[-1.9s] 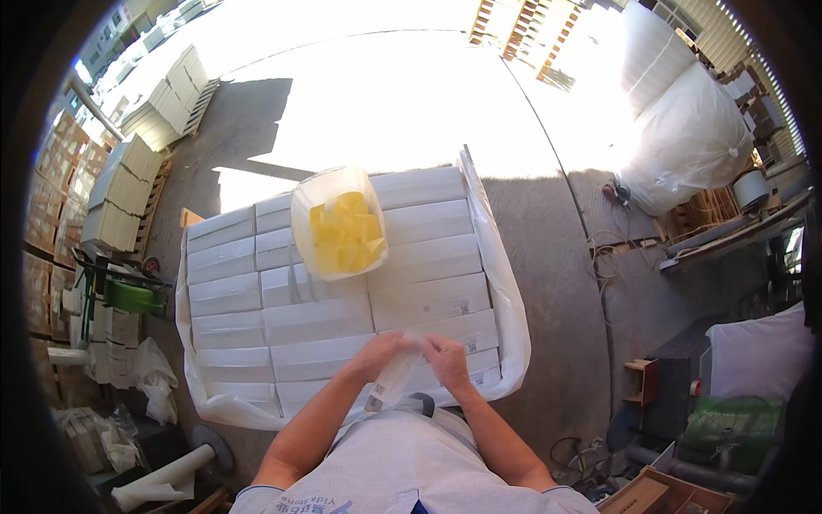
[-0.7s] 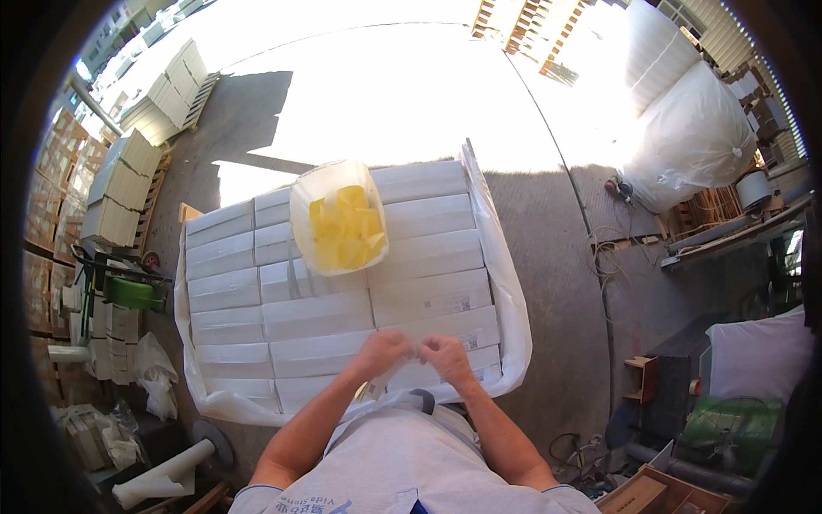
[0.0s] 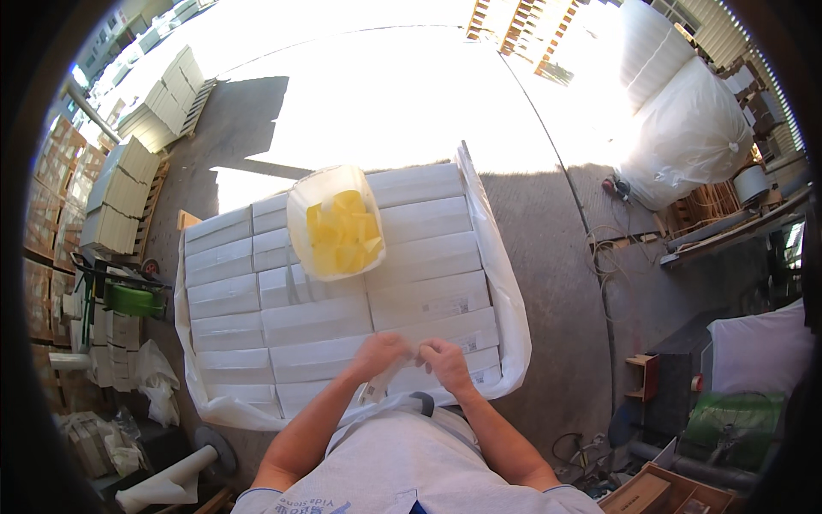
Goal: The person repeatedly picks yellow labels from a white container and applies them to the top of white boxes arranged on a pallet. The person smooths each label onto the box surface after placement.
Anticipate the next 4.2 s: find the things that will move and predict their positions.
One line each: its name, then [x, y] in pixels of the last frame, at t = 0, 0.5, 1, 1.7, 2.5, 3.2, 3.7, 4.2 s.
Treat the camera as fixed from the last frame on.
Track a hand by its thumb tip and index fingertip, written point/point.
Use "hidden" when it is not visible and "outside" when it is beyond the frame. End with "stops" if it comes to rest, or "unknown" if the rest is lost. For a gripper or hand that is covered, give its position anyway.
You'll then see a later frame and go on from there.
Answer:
stack of label strips: [370, 392] [370, 393] [374, 392] [373, 398] [383, 387] [354, 353] [310, 308] [379, 374]
clear QR-code label: [392, 368] [392, 366] [395, 366] [391, 364] [429, 357] [456, 293] [454, 307] [434, 304]
yellow backing strip: hidden hidden hidden hidden [433, 371] [403, 282] [322, 222] hidden
left hand: [407, 347]/[408, 350] [403, 343]/[406, 347] [410, 351]/[410, 349] [401, 337]/[405, 343] [414, 336]/[421, 334] [368, 285]/[369, 285] [319, 236]/[312, 239] [409, 317]/[399, 328]
right hand: [422, 348]/[416, 350] [421, 345]/[418, 345] [416, 352]/[418, 351] [419, 344]/[421, 338] [421, 334]/[418, 337] [484, 289]/[480, 291] [479, 307]/[476, 308] [465, 306]/[462, 307]

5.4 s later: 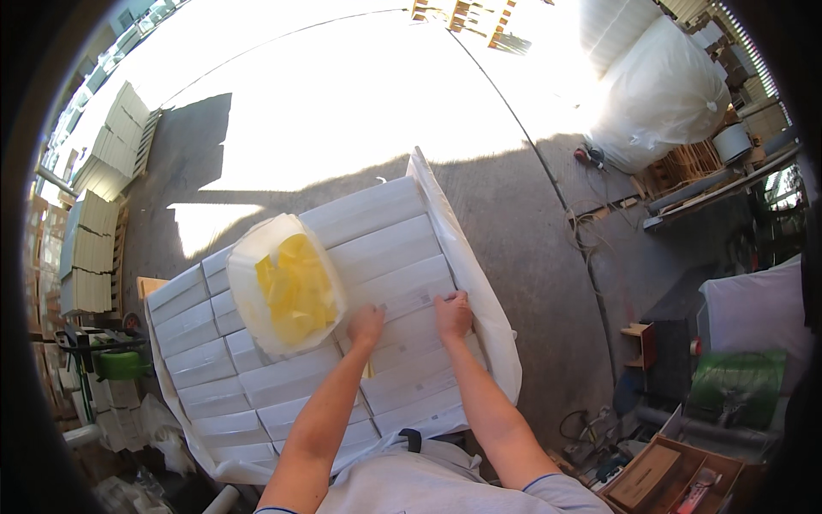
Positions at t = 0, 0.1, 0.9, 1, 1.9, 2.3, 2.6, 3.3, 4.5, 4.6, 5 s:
stack of label strips: [369, 369] [370, 368] [345, 407] [344, 408] [372, 430] [379, 430] [373, 440] [371, 456] [361, 450] stops
clear QR-code label: hidden hidden hidden hidden hidden hidden [395, 412] [385, 424] [384, 417] [384, 417] [373, 423]
left hand: [381, 309]/[376, 315] [381, 309]/[376, 315] [346, 353]/[350, 359] [343, 359]/[348, 363] [367, 381]/[397, 401] [375, 388]/[402, 402] [375, 385]/[390, 390] [392, 398]/[398, 396] [396, 406]/[395, 404] [394, 404]/[393, 404] [379, 396]/[385, 398]
right hand: [442, 297]/[448, 299] [441, 296]/[447, 297] [453, 286]/[445, 281] [460, 285]/[455, 281] [386, 400]/[385, 406] [401, 396]/[398, 392] [416, 384]/[410, 389] [412, 396]/[403, 395] [406, 403]/[405, 401] stops

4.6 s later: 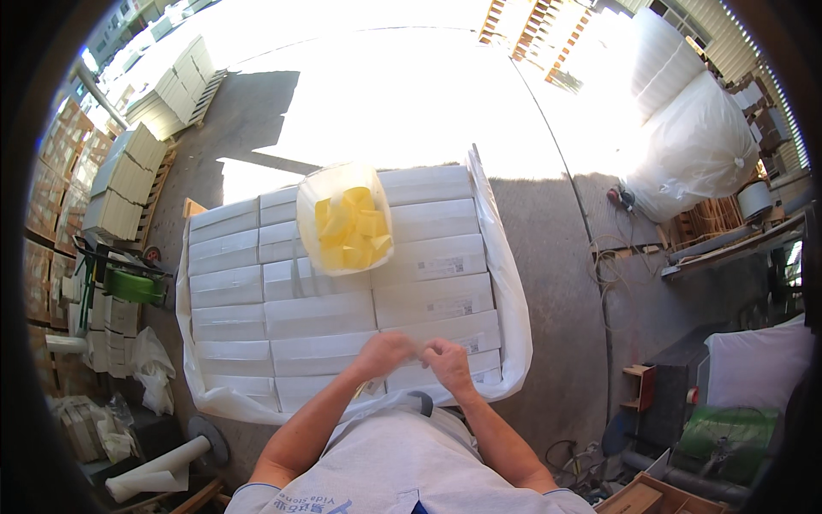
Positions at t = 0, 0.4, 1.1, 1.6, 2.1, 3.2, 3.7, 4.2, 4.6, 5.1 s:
stack of label strips: [370, 389] [370, 390] [380, 387] [375, 389] [373, 370] hidden [395, 349] [387, 331] [368, 307] [393, 326]
clear QR-code label: [401, 361] [391, 362] [412, 356] [438, 356] [446, 325] [462, 302] [457, 282] [471, 263] [466, 263] [455, 249]
yellow backing strip: hidden hidden hidden [446, 366] [447, 329] [327, 217] hidden hidden hidden hidden
left hand: [414, 348]/[412, 351] [403, 337]/[406, 343] [410, 336]/[417, 340] [420, 338]/[420, 336] [411, 311]/[409, 313] [313, 221]/[310, 214] [440, 298]/[427, 310] [414, 283]/[411, 282] [396, 251]/[387, 254] [424, 275]/[418, 279]
right hand: [426, 351]/[423, 351] [424, 345]/[423, 340] [429, 334]/[428, 338] [425, 335]/[425, 336] [448, 304]/[446, 309] [473, 298]/[472, 299] [468, 284]/[473, 283] [482, 274]/[483, 277] [476, 272]/[478, 274] [470, 255]/[470, 259]

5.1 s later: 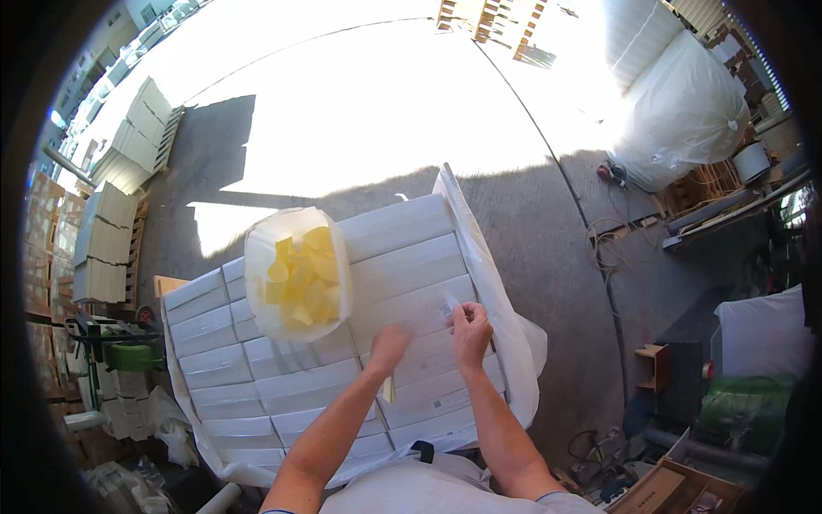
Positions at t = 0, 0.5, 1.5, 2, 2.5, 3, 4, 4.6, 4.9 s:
stack of label strips: [388, 388] [389, 351] [382, 344] [378, 366] [374, 408] [385, 417] [389, 453] [382, 454] [382, 455]
clear QR-code label: [439, 312] [425, 282] [415, 278] stops
left hand: [411, 329]/[406, 331] [394, 288]/[392, 295] [392, 288]/[389, 296] [375, 305]/[374, 305] [380, 354]/[386, 358] [379, 367]/[409, 383] [410, 400]/[414, 399] stops
right hand: [459, 307]/[459, 310] [452, 275]/[454, 277] [445, 263]/[440, 266] [391, 274]/[384, 276] [444, 272]/[450, 265] [394, 396]/[391, 385] [424, 402]/[417, 400] stops

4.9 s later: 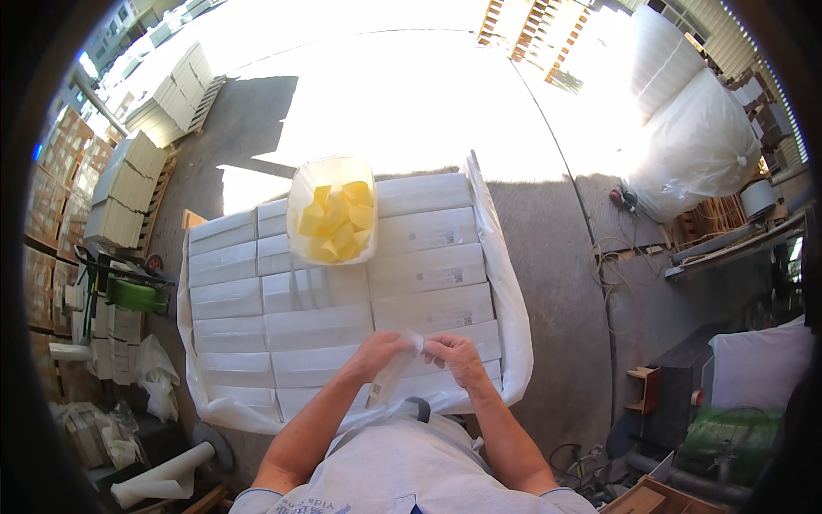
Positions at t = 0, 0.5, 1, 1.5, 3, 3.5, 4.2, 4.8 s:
stack of label strips: [378, 393] [376, 394] [372, 397] [374, 391] [378, 390] [382, 386] [376, 376] [380, 364]
clear QR-code label: [397, 364] [396, 367] [398, 368] [392, 364] [397, 358] [427, 361] [438, 331] [480, 303]
yellow backing strip: hidden hidden hidden hidden hidden [431, 377] [433, 337] [323, 201]
left hand: [411, 343]/[414, 346] [410, 347]/[412, 349] [417, 349]/[416, 347] [406, 339]/[409, 345] [407, 336]/[409, 340] [407, 331]/[417, 332] [402, 319]/[403, 322] [327, 214]/[323, 214]
right hand: [427, 344]/[421, 345] [423, 346]/[422, 347] [421, 349]/[426, 347] [429, 341]/[422, 344] [421, 338]/[425, 332] [426, 334]/[424, 336] [444, 313]/[441, 316] [498, 284]/[495, 285]

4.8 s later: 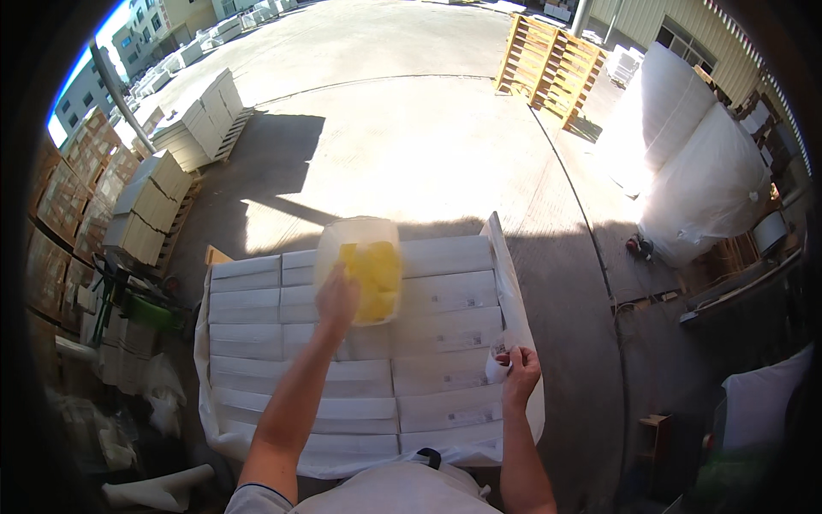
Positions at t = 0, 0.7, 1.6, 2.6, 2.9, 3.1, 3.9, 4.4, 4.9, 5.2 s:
white plastic container of yellow backings: [360, 271] [360, 271] [360, 271] [360, 271] [360, 271] [360, 271] [360, 271] [395, 303] [467, 376] [467, 376]
stack of label strips: [397, 419] [401, 407] [425, 321] [420, 320] [421, 331] [422, 345] [368, 453] [348, 482] [331, 465] [326, 464]
clear QR-code label: [497, 366] [472, 353] [451, 265] [446, 266] [454, 266] [454, 266] hidden hidden hidden hidden
left hand: [353, 274]/[349, 273] [449, 363]/[443, 363] [424, 266]/[419, 270] [421, 267]/[413, 273] [415, 276]/[406, 274] [416, 292]/[407, 286] [370, 406]/[374, 409] [331, 440]/[339, 441] [312, 428]/[331, 431] [313, 419]/[343, 431]
right hand: [515, 349]/[512, 349] [496, 344]/[496, 345] [477, 272]/[478, 275] [465, 261]/[469, 265] [426, 256]/[417, 260] [444, 256]/[434, 257] [407, 305]/[413, 306] [447, 328]/[442, 330] [538, 387]/[547, 376] [355, 450]/[363, 440]

